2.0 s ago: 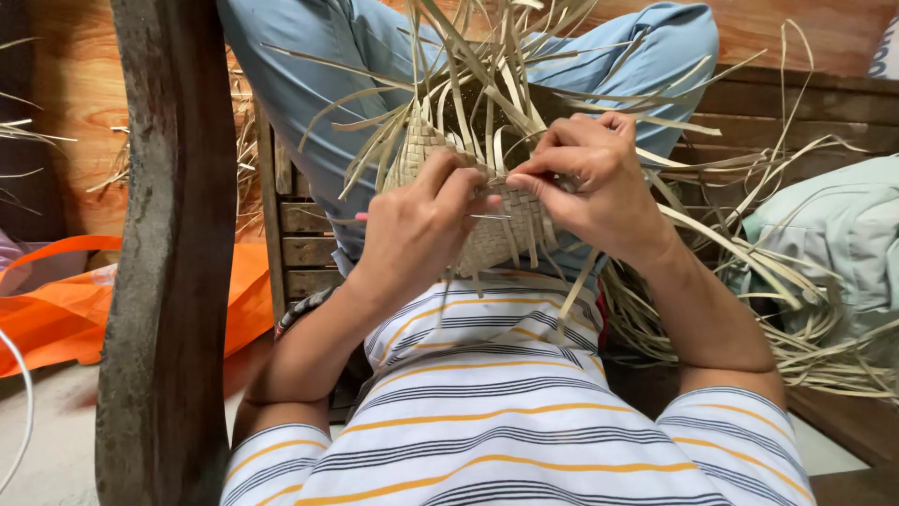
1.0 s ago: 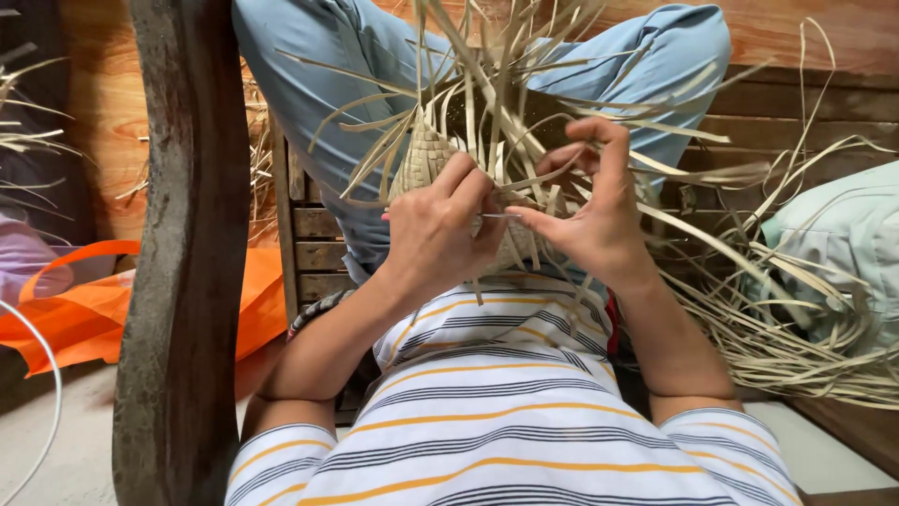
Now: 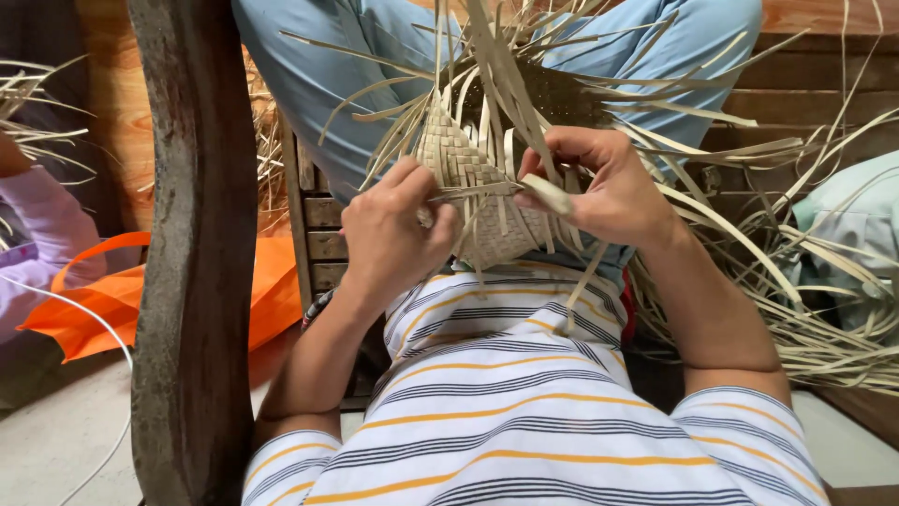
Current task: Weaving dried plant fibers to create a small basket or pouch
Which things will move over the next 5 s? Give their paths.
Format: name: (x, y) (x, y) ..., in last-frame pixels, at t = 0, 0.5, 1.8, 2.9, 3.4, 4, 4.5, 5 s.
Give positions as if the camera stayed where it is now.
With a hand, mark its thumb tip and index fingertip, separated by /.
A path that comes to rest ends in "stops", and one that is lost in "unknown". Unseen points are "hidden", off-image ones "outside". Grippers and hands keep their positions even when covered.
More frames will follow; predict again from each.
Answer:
pink-handled weaving hook: (393, 228) hidden hidden hidden (386, 197) (382, 198) (378, 192) (386, 205)
left hand: (443, 209)/(431, 208) (385, 218)/(370, 225) (331, 187)/(323, 194) (374, 161)/(440, 194) (484, 171)/(485, 131) (464, 177)/(483, 169) (481, 160)/(479, 168) (495, 158)/(477, 187)
right hand: (513, 192)/(520, 181) (515, 184)/(516, 164) (517, 178)/(523, 179) (510, 171)/(560, 95) (525, 154)/(536, 133) (523, 155)/(543, 126) stops

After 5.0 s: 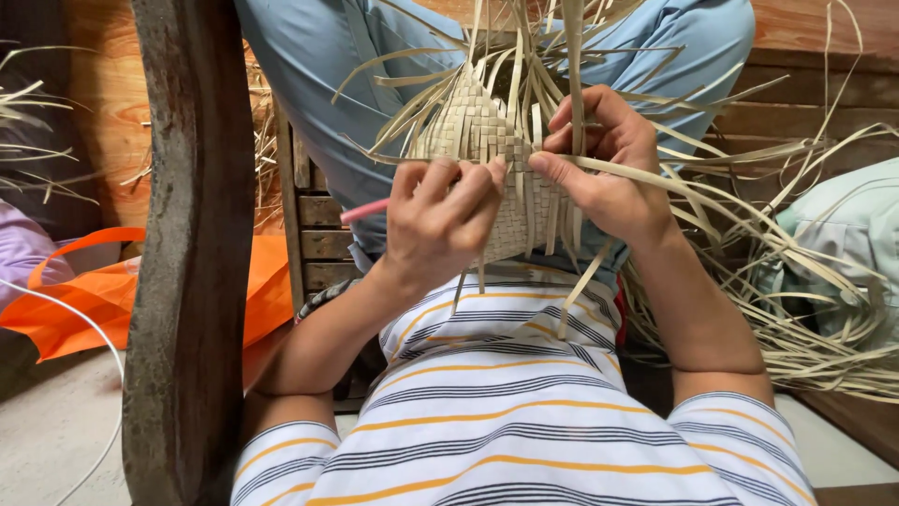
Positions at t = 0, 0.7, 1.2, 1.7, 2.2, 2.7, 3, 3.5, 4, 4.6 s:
partly woven straw basket: (503, 169) (509, 172) (531, 169) (513, 163) (508, 165) (516, 166) (508, 170) (497, 172) (492, 179) (492, 180)
pink-handled weaving hook: (396, 204) (425, 178) (433, 172) (444, 148) (434, 142) (442, 147) (431, 153) (407, 158) (436, 132) hidden
left hand: (507, 160)/(487, 188) (496, 187)/(507, 177) (494, 160)/(506, 157) (511, 192)/(539, 176) (511, 164)/(502, 169) (497, 132)/(508, 132) (482, 139)/(503, 137) (452, 156)/(488, 147) (494, 144)/(495, 140) (475, 175)/(475, 170)
right hand: (526, 158)/(555, 129) (523, 175)/(541, 134) (665, 60)/(652, 24) (523, 184)/(573, 115) (535, 161)/(553, 156) (572, 130)/(575, 139) (560, 125)/(566, 140) (542, 139)/(545, 148) (528, 159)/(539, 158) (507, 160)/(523, 118)

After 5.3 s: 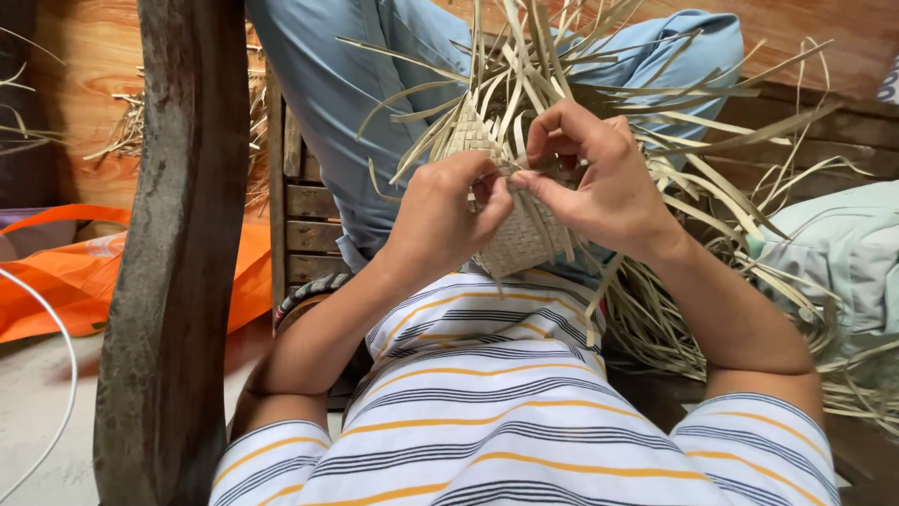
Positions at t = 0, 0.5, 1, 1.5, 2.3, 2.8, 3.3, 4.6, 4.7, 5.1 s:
pink-handled weaving hook: hidden hidden hidden hidden hidden hidden hidden (425, 180) (415, 183) (399, 189)
left hand: (499, 186)/(488, 197) (515, 184)/(498, 188) (514, 183)/(495, 204) (427, 198)/(417, 215) (379, 193)/(367, 215) (391, 212)/(366, 238) (486, 169)/(526, 153) (485, 153)/(488, 156) (478, 160)/(483, 160) (464, 175)/(470, 175)
right hand: (511, 179)/(533, 156) (539, 191)/(522, 168) (519, 201)/(524, 173) (525, 188)/(530, 164) (532, 182)/(537, 160) (538, 165)/(551, 124) (516, 158)/(529, 144) (541, 177)/(529, 178) (544, 175)/(523, 172) (532, 173)/(522, 161)

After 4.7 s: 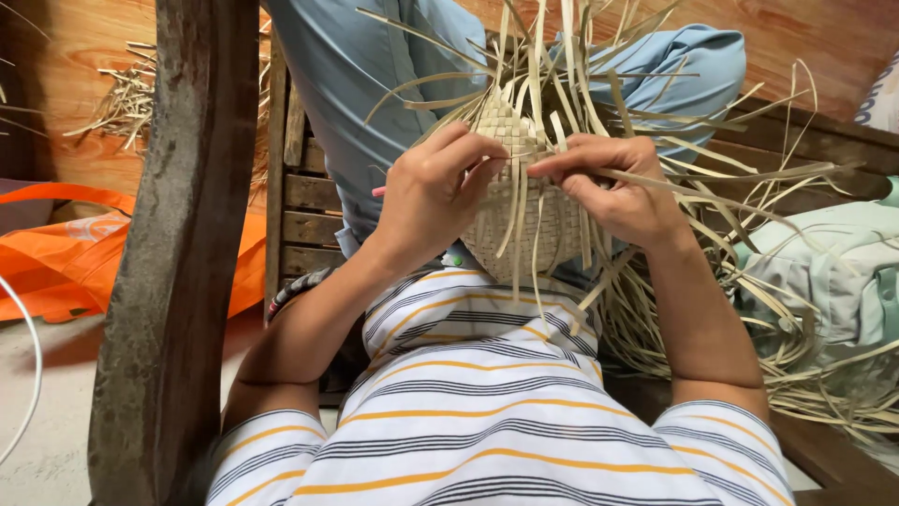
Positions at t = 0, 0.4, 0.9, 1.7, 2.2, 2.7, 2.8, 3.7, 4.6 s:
partly woven straw basket: (523, 190) (520, 186) (527, 185) (533, 189) (547, 176) (522, 183) (528, 183) (527, 150) (550, 169)
pink-handled weaving hook: (433, 179) (415, 184) (430, 199) (448, 176) (459, 163) (425, 203) (433, 199) hidden hidden
left hand: (497, 159)/(504, 159) (481, 173)/(488, 173) (494, 174)/(515, 176) (520, 172)/(527, 173) (557, 190)/(528, 142) (542, 199)/(527, 184) (550, 186)/(536, 180) (557, 186)/(547, 189) (537, 169)/(539, 164)
right hand: (559, 177)/(539, 173) (547, 174)/(538, 162) (546, 176)/(544, 167) (543, 175)/(546, 160) (683, 164)/(622, 153) (565, 210)/(554, 209) (573, 192)/(568, 181) (636, 143)/(595, 155) (574, 165)/(578, 162)

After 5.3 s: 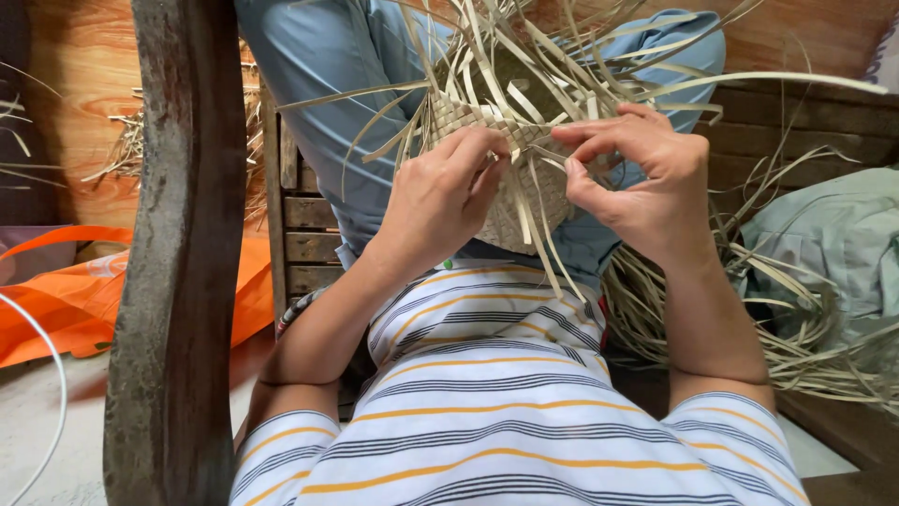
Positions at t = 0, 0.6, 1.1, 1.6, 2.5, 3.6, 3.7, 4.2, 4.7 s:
partly woven straw basket: (517, 162) (508, 165) (506, 169) (492, 170) (499, 170) (528, 180) (529, 182) (522, 185) (509, 183)
left hand: (499, 161)/(504, 157) (474, 170)/(500, 159) (458, 175)/(495, 162) (492, 146)/(494, 117) (494, 135)/(519, 108) (495, 189)/(487, 189) (493, 189)/(486, 189) (488, 197)/(488, 198) (396, 208)/(400, 215)
right hand: (569, 159)/(577, 172) (554, 165)/(570, 179) (546, 167)/(563, 178) (523, 161)/(523, 161) (506, 155)/(509, 143) (522, 170)/(517, 116) (522, 179)/(517, 123) (523, 190)/(528, 156) (547, 187)/(545, 159)

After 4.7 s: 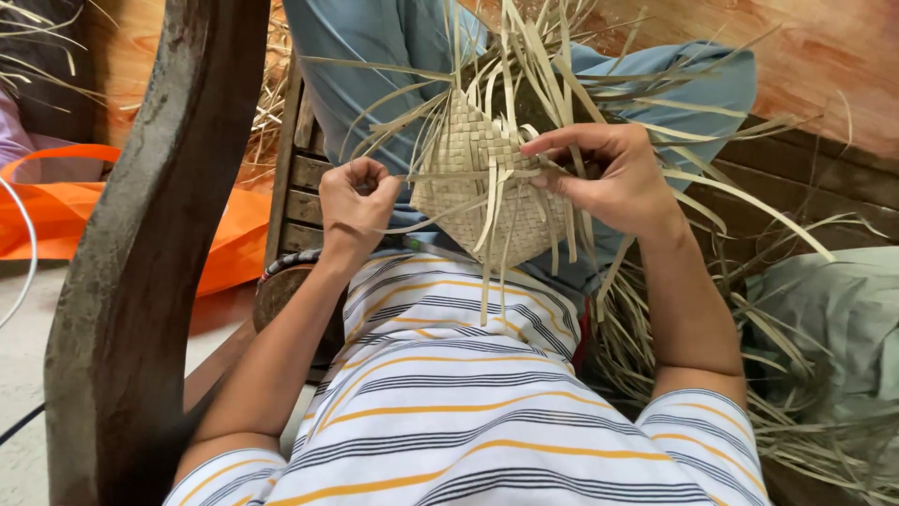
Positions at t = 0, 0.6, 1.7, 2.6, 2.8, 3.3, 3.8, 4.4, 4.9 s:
partly woven straw basket: (499, 176) (495, 169) (483, 152) (489, 153) (483, 154) (459, 148) (495, 154) (557, 175) (507, 182)
pink-handled weaving hook: hidden hidden hidden (428, 165) (396, 160) (263, 142) (330, 238) hidden hidden
green-handled scissors: (363, 231) (363, 231) (363, 231) (363, 231) hidden hidden hidden (381, 233) (387, 112)
left hand: (390, 183)/(391, 189) (367, 182)/(366, 184) (485, 161)/(488, 161) (488, 169)/(492, 162) (476, 156)/(487, 139) (326, 104)/(341, 105) (380, 216)/(381, 217) (364, 210)/(390, 176) (395, 184)/(416, 133)
right hand: (529, 184)/(530, 154) (532, 186)/(536, 127) (544, 149)/(541, 143) (525, 152)/(539, 140) (506, 153)/(514, 144) (532, 135)/(529, 126) (540, 106)/(557, 104) outside outside

